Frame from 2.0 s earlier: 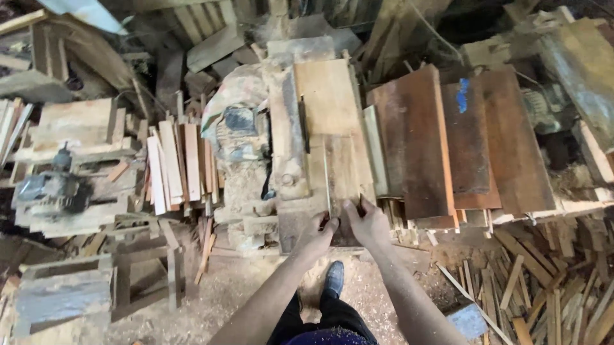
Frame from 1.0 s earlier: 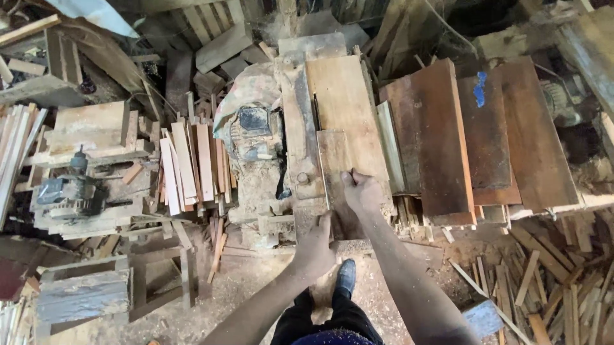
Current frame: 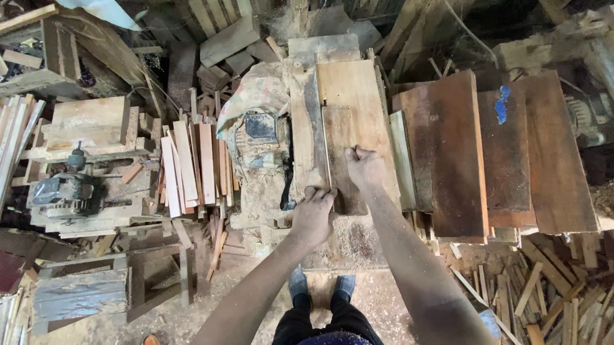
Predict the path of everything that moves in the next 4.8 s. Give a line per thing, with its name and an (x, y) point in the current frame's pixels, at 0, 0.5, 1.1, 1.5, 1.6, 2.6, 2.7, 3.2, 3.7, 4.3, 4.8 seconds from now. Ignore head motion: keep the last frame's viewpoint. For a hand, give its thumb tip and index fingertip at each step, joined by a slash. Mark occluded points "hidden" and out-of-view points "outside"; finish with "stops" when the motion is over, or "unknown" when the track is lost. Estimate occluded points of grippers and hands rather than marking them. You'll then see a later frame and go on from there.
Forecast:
thick wooden block: (343, 159) (343, 142) (341, 129) (339, 121) (338, 118) (334, 99) (334, 97) (332, 88) (350, 214) (369, 211) (353, 216)
left hand: (338, 219)/(336, 194) (332, 198)/(333, 174) (333, 181)/(331, 164) (331, 171)/(330, 154) (331, 170)/(329, 152) (327, 147)/(327, 127) (325, 147)/(327, 126) (325, 122)/(321, 115) (353, 255)/(339, 263) (339, 237)/(313, 266) (352, 259)/(344, 253)
right hand: (347, 151)/(353, 149) (344, 134)/(353, 133) (344, 150)/(351, 145) (339, 148)/(346, 145) (338, 145)/(345, 145) (342, 126)/(347, 124) (341, 123)/(347, 119) (338, 110)/(345, 107) (360, 253)/(367, 238) (364, 233)/(370, 227) (349, 203)/(356, 204)

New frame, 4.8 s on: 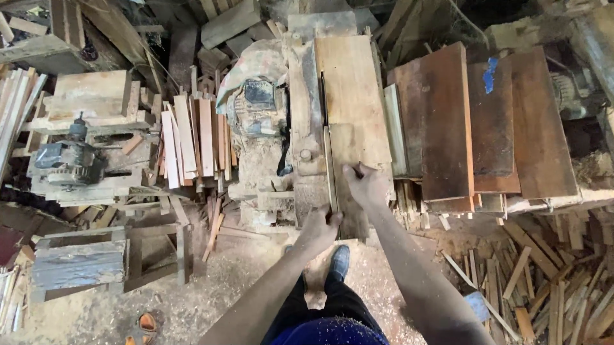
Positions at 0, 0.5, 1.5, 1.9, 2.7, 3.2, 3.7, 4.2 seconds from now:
thick wooden block: (346, 179) (344, 167) (337, 108) (337, 90) (341, 129) (375, 162) (378, 157) (361, 143)
left hand: (345, 216)/(338, 213) (344, 236)/(336, 193) (327, 162)/(328, 140) (323, 138)/(326, 113) (340, 174)/(332, 156) (385, 197)/(375, 195) (374, 178)/(372, 172) (318, 171)/(302, 153)
right hand: (343, 168)/(350, 172) (338, 153)/(348, 156) (336, 127)/(340, 127) (338, 107)/(340, 104) (343, 156)/(345, 163) (386, 173)/(388, 187) (381, 165)/(384, 168) (348, 156)/(349, 151)

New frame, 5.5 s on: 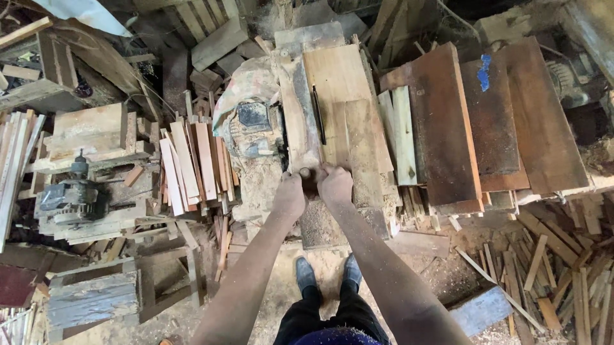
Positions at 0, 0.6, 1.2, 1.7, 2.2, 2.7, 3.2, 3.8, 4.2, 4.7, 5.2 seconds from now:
thick wooden block: (360, 151) (360, 151) (360, 151) (365, 148) (368, 165) (344, 184) (338, 174) (334, 159) (333, 148) (330, 138) (327, 125)
left hand: (300, 196)/(298, 185) (312, 177)/(296, 179) (305, 179)/(307, 178) (327, 198)/(323, 183) (376, 212)/(360, 203) (361, 236)/(354, 237) (351, 238)/(338, 204) (333, 216)/(335, 194) (332, 205)/(333, 191) (329, 193)/(332, 176) (326, 179)/(328, 162)
right hand: (323, 172)/(320, 168) (325, 174)/(320, 172) (330, 173)/(321, 176) (341, 160)/(374, 146) (366, 175)/(371, 183) (329, 209)/(355, 207) (325, 192)/(347, 189) (321, 176)/(343, 171) (317, 163)/(337, 161) (318, 153)/(334, 151) (312, 138)/(332, 135)

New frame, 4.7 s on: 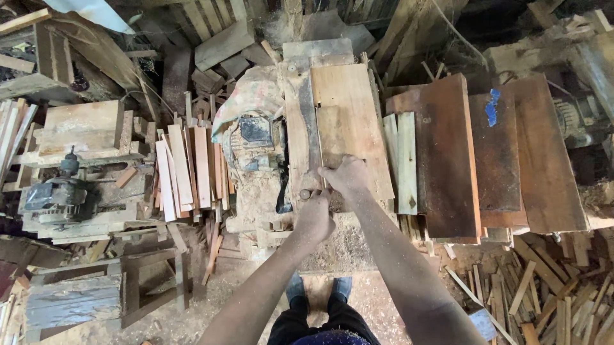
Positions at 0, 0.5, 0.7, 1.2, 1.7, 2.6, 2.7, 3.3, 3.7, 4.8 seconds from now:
thick wooden block: (333, 158) (331, 145) (329, 139) (331, 127) (329, 119) (326, 102) (326, 99) (332, 144) (343, 224) (343, 211)
left hand: (329, 217)/(332, 200) (327, 202)/(329, 184) (325, 193)/(327, 179) (328, 183)/(326, 160) (327, 172)/(322, 157) (313, 148)/(322, 139) (317, 147)/(321, 136) (340, 192)/(338, 195) (346, 266)/(344, 283) (349, 265)/(338, 257)
right hand: (320, 176)/(336, 174) (315, 159)/(335, 157) (314, 155)/(334, 154) (336, 144)/(334, 135) (331, 148)/(334, 144) (332, 128)/(336, 124) (333, 123)/(337, 119) (340, 180)/(342, 181) (344, 266)/(349, 258) (339, 203)/(344, 206)

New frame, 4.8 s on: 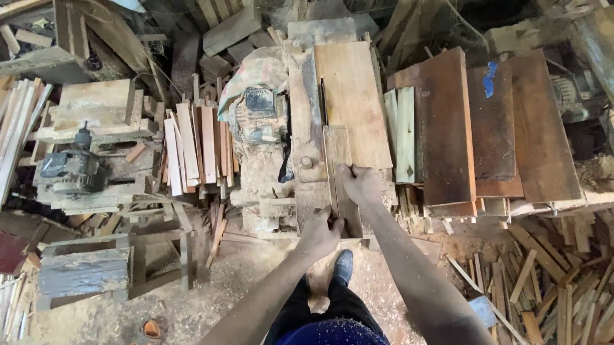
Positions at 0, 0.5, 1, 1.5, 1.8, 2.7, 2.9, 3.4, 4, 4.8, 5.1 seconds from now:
thick wooden block: (342, 179) (338, 157) (333, 120) (330, 84) (330, 85) (422, 126) (430, 128) (357, 174) (339, 176) (336, 160) (336, 150)
thin pale wooden slat: hidden hidden hidden hidden (318, 89) (388, 121) (389, 130) (395, 131) stops
left hand: (346, 223)/(336, 218) (330, 219)/(334, 191) (324, 178)/(328, 157) (323, 131)/(322, 122) (323, 133)/(323, 122) (412, 162)/(397, 162) (409, 163)/(404, 171) (356, 206)/(347, 197) (344, 225)/(333, 205) (336, 215)/(331, 181) (336, 204)/(333, 167)
right hand: (338, 170)/(343, 175) (335, 148)/(340, 155) (333, 152)/(338, 153) (333, 111)/(335, 111) (333, 111)/(338, 111) (418, 155)/(426, 165) (426, 156)/(432, 160) (361, 183)/(366, 183) (341, 174)/(347, 170) (339, 160)/(342, 156) (340, 148)/(343, 145)

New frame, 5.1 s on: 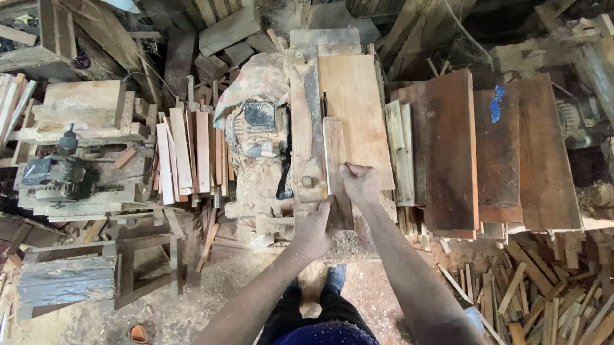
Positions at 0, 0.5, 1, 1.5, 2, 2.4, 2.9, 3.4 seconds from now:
thick wooden block: (338, 172) (336, 156) (334, 140) (332, 127) (332, 121) (332, 114) (330, 104) (330, 96)
left hand: (337, 232)/(335, 193) (334, 212)/(330, 180) (328, 193)/(327, 165) (327, 181)/(326, 155) (324, 172)/(326, 154) (320, 163)/(326, 138) (324, 153)/(325, 126) (323, 142)/(323, 115)
right hand: (341, 167)/(345, 163) (339, 153)/(343, 149) (337, 136)/(341, 134) (332, 142)/(332, 138) (339, 147)/(342, 143) (336, 137)/(341, 133) (335, 129)/(338, 125) (336, 118)/(340, 115)

